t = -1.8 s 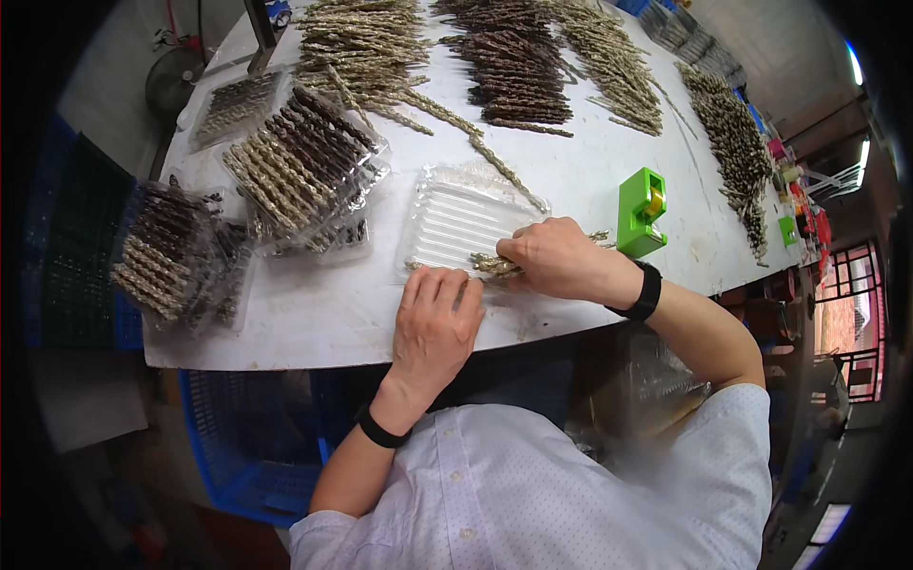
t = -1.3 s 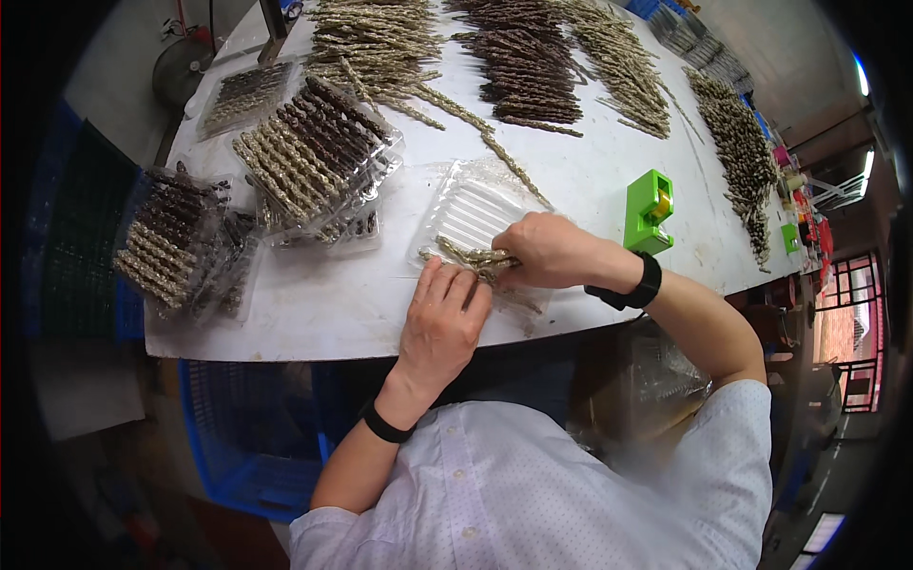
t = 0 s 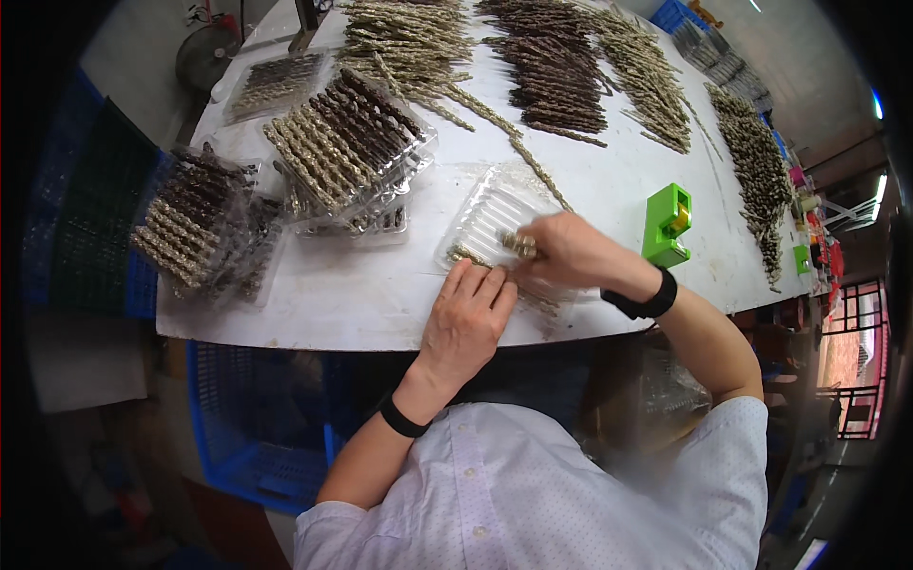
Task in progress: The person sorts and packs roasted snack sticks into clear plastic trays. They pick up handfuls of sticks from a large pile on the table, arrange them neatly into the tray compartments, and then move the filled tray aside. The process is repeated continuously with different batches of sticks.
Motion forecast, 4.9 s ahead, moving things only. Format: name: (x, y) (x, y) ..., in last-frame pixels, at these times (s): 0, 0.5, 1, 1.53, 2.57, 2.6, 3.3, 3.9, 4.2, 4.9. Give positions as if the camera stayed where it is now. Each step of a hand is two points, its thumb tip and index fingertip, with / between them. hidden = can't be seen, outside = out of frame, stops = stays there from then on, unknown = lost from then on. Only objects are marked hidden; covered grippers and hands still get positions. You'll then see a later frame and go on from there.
clear plastic tray: (511, 239) (512, 246) (512, 248) (509, 252) (515, 252) stops
right hand: (520, 267)/(531, 255) (502, 266)/(522, 252) (514, 255)/(523, 246) (523, 260)/(531, 253) (516, 272)/(533, 251) (518, 272)/(533, 250) (531, 250)/(541, 246) (538, 220)/(538, 219) (524, 235)/(539, 229) (510, 242)/(524, 234)

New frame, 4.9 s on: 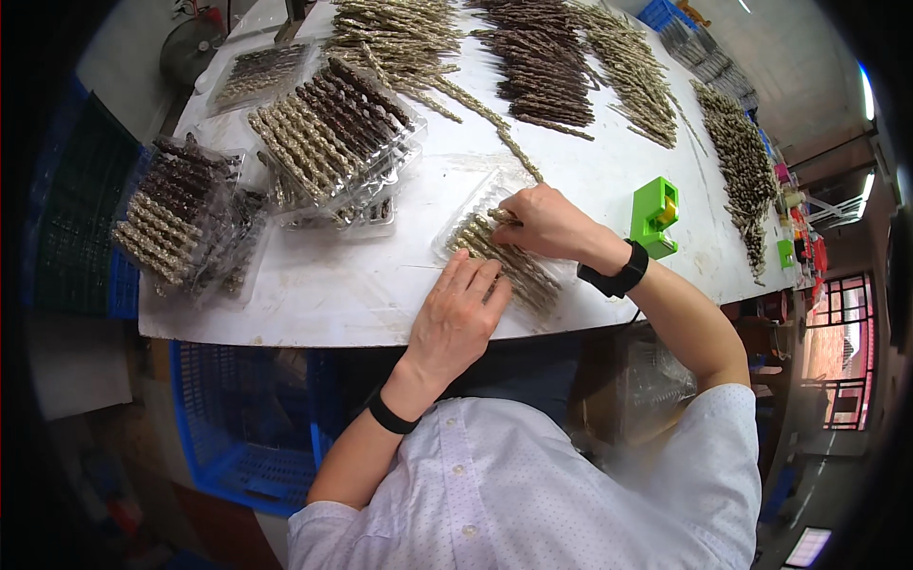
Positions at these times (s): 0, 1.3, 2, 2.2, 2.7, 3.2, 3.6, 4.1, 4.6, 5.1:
clear plastic tray: (511, 248) (520, 251) (517, 249) (514, 250) (517, 255) (514, 274) stops
bunch of pale twisted sticks: (511, 256) (511, 267) (512, 267) (510, 267) (510, 272) (504, 290) stops
single pale twisted stick: (525, 162) (525, 162) (525, 162) (525, 162) (525, 162) (533, 168) (489, 112) (481, 74) hidden hidden
single pale twisted stick: (472, 104) (472, 104) (472, 104) (472, 104) (472, 104) (472, 104) (455, 96) (459, 68) hidden hidden
single dark twisted stick: (555, 127) (555, 127) (555, 127) (555, 127) (555, 127) (555, 127) (555, 127) (555, 127) (555, 127) (568, 159)
left hand: (491, 300)/(501, 281) (492, 303)/(499, 288) (490, 296)/(502, 276) (490, 298)/(500, 274) (492, 299)/(500, 270) (495, 320)/(487, 284) stops
right hand: (498, 235)/(513, 227) (501, 264)/(499, 258) (518, 261)/(516, 253) (519, 266)/(516, 259) (509, 277)/(513, 272) (541, 191)/(547, 189) (487, 113)/(488, 113) (485, 101)/(489, 100) (402, 100)/(414, 99) (564, 154)/(566, 154)

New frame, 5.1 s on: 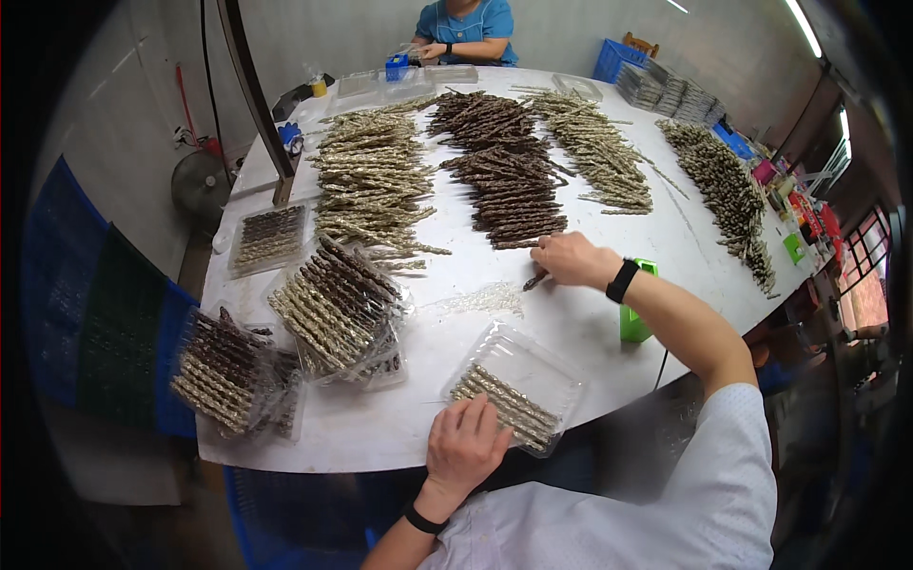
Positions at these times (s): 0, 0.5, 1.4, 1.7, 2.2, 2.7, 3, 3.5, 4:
bunch of dark twisted sticks: (526, 235) (528, 244) (525, 239) (529, 243) (557, 266) (584, 268) (577, 270) (543, 348) (530, 360)
right hand: (546, 261)/(548, 259) (527, 239)/(522, 232) (527, 234)/(520, 231) (530, 239)/(526, 232) (547, 260)/(544, 251) (574, 253)/(572, 249) (560, 264)/(560, 266) (531, 363)/(539, 350) (512, 371)/(525, 355)

